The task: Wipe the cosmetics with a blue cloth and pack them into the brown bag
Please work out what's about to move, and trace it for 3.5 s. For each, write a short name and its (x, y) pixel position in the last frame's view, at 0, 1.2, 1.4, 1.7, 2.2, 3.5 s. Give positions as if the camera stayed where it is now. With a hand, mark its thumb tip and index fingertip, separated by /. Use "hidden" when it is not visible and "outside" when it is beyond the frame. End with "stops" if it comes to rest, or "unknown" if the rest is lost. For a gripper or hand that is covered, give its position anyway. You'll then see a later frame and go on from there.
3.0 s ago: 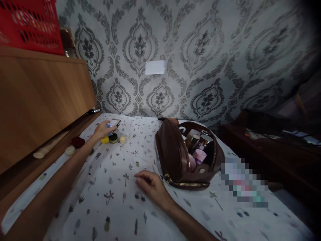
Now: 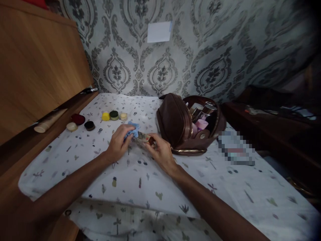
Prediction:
blue cloth: (133, 131) (128, 132) (136, 136) (139, 130) (132, 134) (148, 133)
left hand: (132, 134)/(137, 130) (128, 131)/(132, 128) (133, 137)/(140, 131) (144, 147)/(153, 142) (132, 134)/(129, 139) (147, 148)/(156, 144)
right hand: (144, 143)/(145, 139) (143, 147)/(145, 147) (143, 146)/(145, 148) (144, 147)/(143, 146) (144, 148)/(147, 147) (144, 147)/(144, 142)

